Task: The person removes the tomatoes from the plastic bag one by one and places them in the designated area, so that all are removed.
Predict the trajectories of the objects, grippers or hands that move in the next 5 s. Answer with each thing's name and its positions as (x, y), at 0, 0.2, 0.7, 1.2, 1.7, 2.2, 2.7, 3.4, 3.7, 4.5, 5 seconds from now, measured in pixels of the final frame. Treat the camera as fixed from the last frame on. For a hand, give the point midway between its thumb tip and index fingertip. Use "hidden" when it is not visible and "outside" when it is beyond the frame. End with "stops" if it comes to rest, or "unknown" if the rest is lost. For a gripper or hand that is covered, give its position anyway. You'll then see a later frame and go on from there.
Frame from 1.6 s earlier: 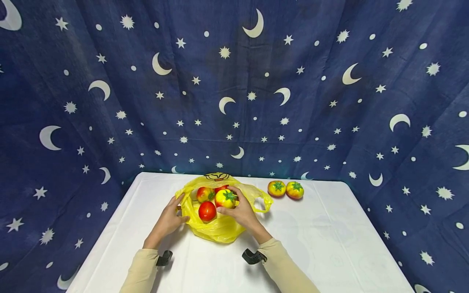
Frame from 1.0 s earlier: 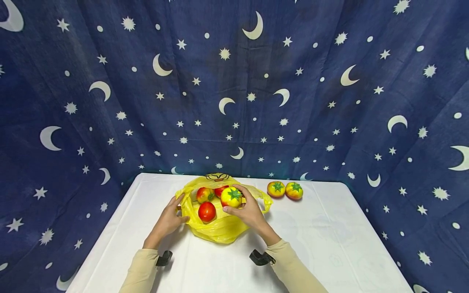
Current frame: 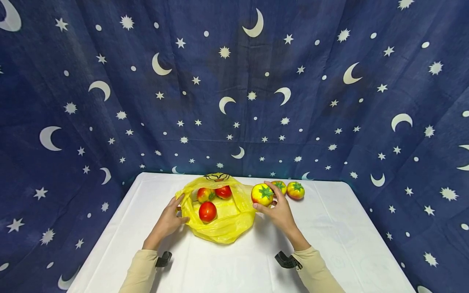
red and yellow tomato: (262, 195) (268, 193) (281, 192) (289, 193) (299, 195) (307, 196) (314, 196) (316, 200) (315, 199) stops
right hand: (261, 194) (268, 192) (280, 191) (289, 191) (299, 193) (308, 193) (317, 195) (319, 199) (318, 199) (319, 197) (321, 189)

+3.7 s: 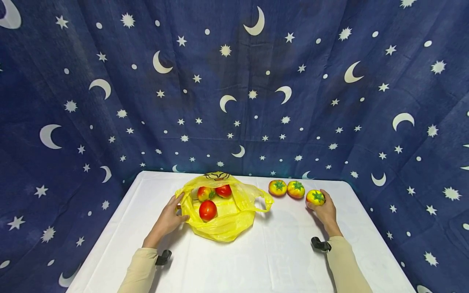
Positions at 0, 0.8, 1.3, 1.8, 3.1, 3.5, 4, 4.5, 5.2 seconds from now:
right hand: (319, 198) (319, 196) (322, 188) (312, 178) (266, 189) (247, 197) (230, 204) (219, 208) (213, 209)

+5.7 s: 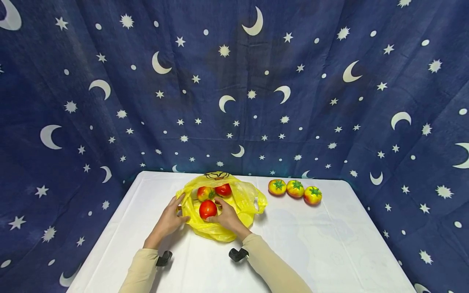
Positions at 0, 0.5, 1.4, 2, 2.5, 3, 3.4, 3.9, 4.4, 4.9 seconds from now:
red and yellow tomato: (207, 210) (208, 210) (211, 208) (215, 205) (216, 205) (221, 202) (224, 197) (228, 195) (234, 191) (241, 189)
right hand: (211, 209) (210, 212) (212, 208) (215, 204) (216, 204) (220, 201) (222, 196) (227, 189) (234, 186) (241, 185)

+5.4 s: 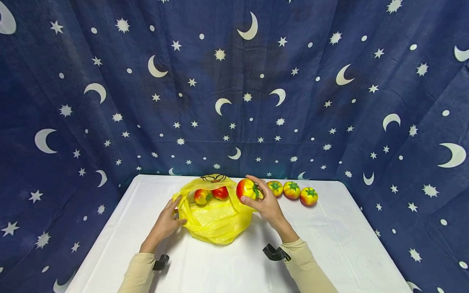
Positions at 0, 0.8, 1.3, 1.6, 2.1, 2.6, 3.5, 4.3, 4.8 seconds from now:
red and yellow tomato: (248, 191) (267, 190) (276, 191) (280, 192) (279, 197) (276, 198) (270, 202) stops
right hand: (245, 187) (266, 187) (276, 187) (279, 189) (280, 195) (278, 198) (272, 202) (277, 195) (276, 185)

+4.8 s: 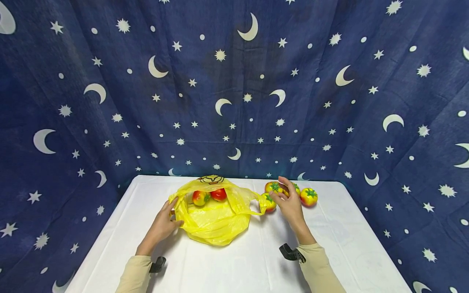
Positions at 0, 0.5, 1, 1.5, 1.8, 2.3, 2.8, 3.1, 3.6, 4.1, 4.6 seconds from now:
right hand: (276, 186) (256, 190) (238, 199) (223, 204) (217, 203) (216, 198) (218, 195) stops

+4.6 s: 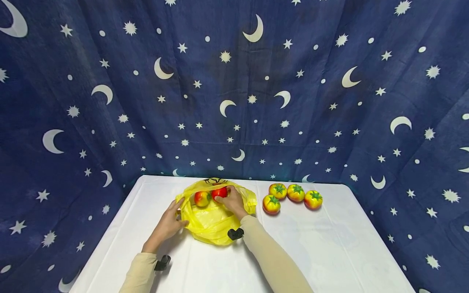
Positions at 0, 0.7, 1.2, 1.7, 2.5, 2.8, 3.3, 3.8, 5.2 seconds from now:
red and yellow tomato: (220, 194) (220, 196) (218, 197) (216, 197) (219, 199) (221, 199) (224, 198) (224, 197) (229, 196)

